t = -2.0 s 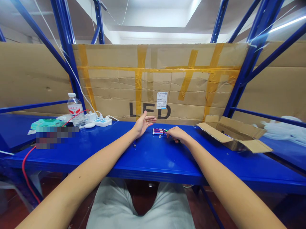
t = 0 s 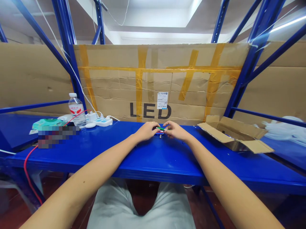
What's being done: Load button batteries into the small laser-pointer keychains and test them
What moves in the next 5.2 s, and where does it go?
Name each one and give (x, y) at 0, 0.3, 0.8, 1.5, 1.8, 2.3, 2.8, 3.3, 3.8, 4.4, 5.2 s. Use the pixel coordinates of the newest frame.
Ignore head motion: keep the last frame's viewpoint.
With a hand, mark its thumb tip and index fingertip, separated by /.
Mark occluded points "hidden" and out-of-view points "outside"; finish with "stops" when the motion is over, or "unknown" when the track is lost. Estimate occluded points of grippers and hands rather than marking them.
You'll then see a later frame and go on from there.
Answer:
blue laser-pointer body: (136, 142) (136, 142) (136, 142) (136, 142) (136, 142) (136, 142) (136, 142) (155, 135) (174, 128) (170, 127) (166, 131)
left hand: (160, 129)/(162, 130) (159, 127)/(159, 129) (158, 126)/(156, 126) (155, 129)/(156, 129) (156, 129)/(156, 129) (151, 125)/(151, 126) (139, 135)/(138, 135) (144, 141)/(146, 141) (163, 143)/(161, 140) (161, 137)/(162, 138) (156, 137)/(159, 137)
right hand: (164, 132)/(164, 127) (168, 131)/(166, 129) (167, 124)/(164, 124) (166, 129)/(163, 129) (166, 129)/(164, 130) (166, 126)/(165, 129) (166, 123)/(164, 125) (138, 146)/(145, 144) (175, 131)/(174, 131) (171, 130)/(172, 131) (169, 136)/(167, 135)

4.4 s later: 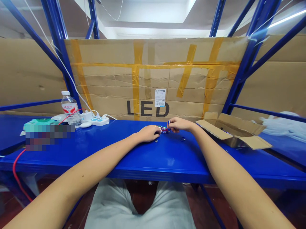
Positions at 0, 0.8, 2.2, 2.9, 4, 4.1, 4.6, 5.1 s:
blue laser-pointer body: (168, 125) (164, 129) (159, 130) (163, 132) stops
left hand: (159, 136)/(160, 136) (154, 135)/(157, 135) (158, 129)/(160, 128) (156, 138)/(156, 139) (158, 131)/(161, 130) (158, 132)/(161, 132) (159, 134)/(160, 134) (157, 137)/(159, 140)
right hand: (169, 128)/(170, 129) (167, 134)/(165, 134) (160, 136)/(159, 135) (167, 136)/(161, 137) (162, 136)/(161, 136) (162, 136)/(161, 136) (162, 135)/(163, 137) (162, 135)/(164, 137)

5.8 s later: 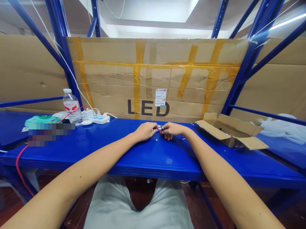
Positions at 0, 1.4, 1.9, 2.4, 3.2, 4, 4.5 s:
blue laser-pointer body: (162, 128) (159, 125) (157, 125) stops
left hand: (156, 130)/(157, 130) (154, 124)/(155, 125) stops
right hand: (161, 134)/(164, 136) (159, 129)/(162, 131) (155, 127)/(156, 125) (157, 125)/(157, 128) (157, 124)/(157, 128) (156, 126)/(156, 126) (157, 125)/(157, 128)

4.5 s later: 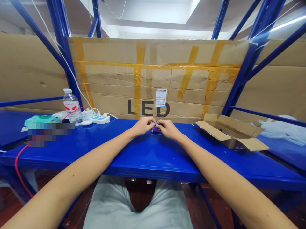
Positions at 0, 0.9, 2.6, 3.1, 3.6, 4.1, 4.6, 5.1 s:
blue laser-pointer body: (157, 123) (157, 124) (151, 119) (150, 128) (149, 127) (152, 127) (151, 122) (150, 128)
left hand: (155, 125)/(155, 126) (156, 125)/(156, 127) (156, 123)/(154, 115) (152, 129)/(153, 122) (154, 124)/(154, 123) (155, 125)/(155, 123) (158, 121)/(156, 118) (156, 117)/(152, 116)

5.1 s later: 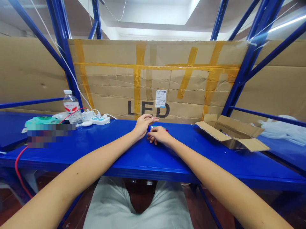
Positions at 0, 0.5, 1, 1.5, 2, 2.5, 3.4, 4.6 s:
blue laser-pointer body: (149, 129) (152, 128) (155, 126) stops
left hand: (155, 118)/(152, 117) (154, 118)/(148, 117) (157, 124)/(155, 122) (155, 123)/(154, 123) (155, 126)/(154, 127) (157, 126)/(155, 126) stops
right hand: (148, 134)/(149, 136) (151, 134)/(151, 133) (154, 130)/(155, 132) (156, 127)/(155, 130) (157, 127)/(157, 127) (157, 128)/(157, 126) (157, 128)/(158, 126) (159, 129)/(160, 126)

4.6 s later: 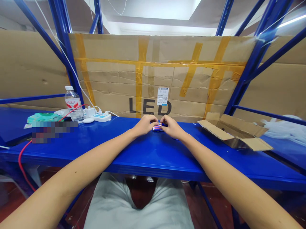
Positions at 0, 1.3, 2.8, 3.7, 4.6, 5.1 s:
blue laser-pointer body: (158, 123) (159, 122) (159, 122) (158, 121) (154, 118) (156, 123)
blue end cap with keychain: hidden (176, 138) (176, 138) (176, 138) (176, 137) (167, 127)
left hand: (158, 123)/(159, 125) (159, 122)/(160, 123) (159, 122)/(160, 124) (161, 123)/(163, 122) (160, 119)/(157, 114) (161, 124)/(160, 124)
right hand: (161, 126)/(162, 123) (162, 122)/(162, 127) (161, 124)/(164, 129) (161, 121)/(163, 127) (176, 140)/(178, 138) (165, 133)/(167, 133)

